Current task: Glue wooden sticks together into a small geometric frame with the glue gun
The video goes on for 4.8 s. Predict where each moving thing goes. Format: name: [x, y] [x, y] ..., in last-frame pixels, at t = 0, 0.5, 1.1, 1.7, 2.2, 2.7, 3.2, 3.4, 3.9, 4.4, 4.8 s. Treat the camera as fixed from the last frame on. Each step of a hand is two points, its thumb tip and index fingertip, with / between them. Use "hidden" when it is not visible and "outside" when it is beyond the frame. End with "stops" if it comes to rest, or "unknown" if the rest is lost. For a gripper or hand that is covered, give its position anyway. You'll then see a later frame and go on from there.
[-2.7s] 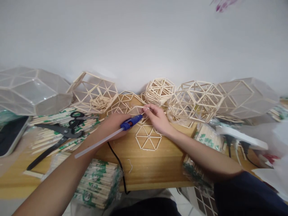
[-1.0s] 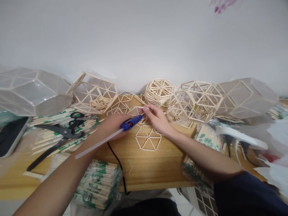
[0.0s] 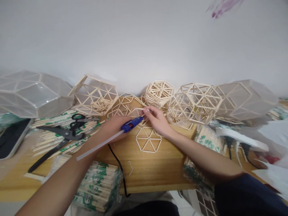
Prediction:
blue hot glue gun: [130, 125] [130, 125] [131, 125] [131, 125] [130, 123] [130, 124] [129, 121] [126, 118] stops
left hand: [130, 128]/[133, 127] [130, 128]/[133, 127] [129, 129]/[134, 126] [130, 128]/[133, 127] [129, 127]/[130, 127] [130, 128]/[128, 128] [130, 123]/[127, 125] [128, 120]/[124, 122] stops
right hand: [142, 109]/[142, 113] [142, 109]/[141, 113] [142, 109]/[141, 113] [142, 109]/[141, 113] [145, 106]/[144, 109] stops

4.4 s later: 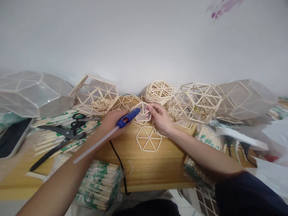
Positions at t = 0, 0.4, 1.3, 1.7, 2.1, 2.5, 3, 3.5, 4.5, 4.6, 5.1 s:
right hand: [146, 106]/[147, 109] [146, 105]/[146, 109] [142, 111]/[144, 110] stops

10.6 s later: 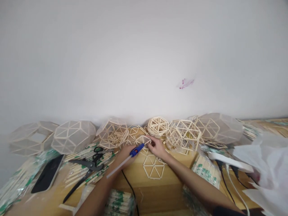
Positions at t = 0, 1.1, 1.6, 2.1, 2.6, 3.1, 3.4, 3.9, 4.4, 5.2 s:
blue hot glue gun: [136, 150] [134, 148] [136, 147] [139, 144] [135, 149] stops

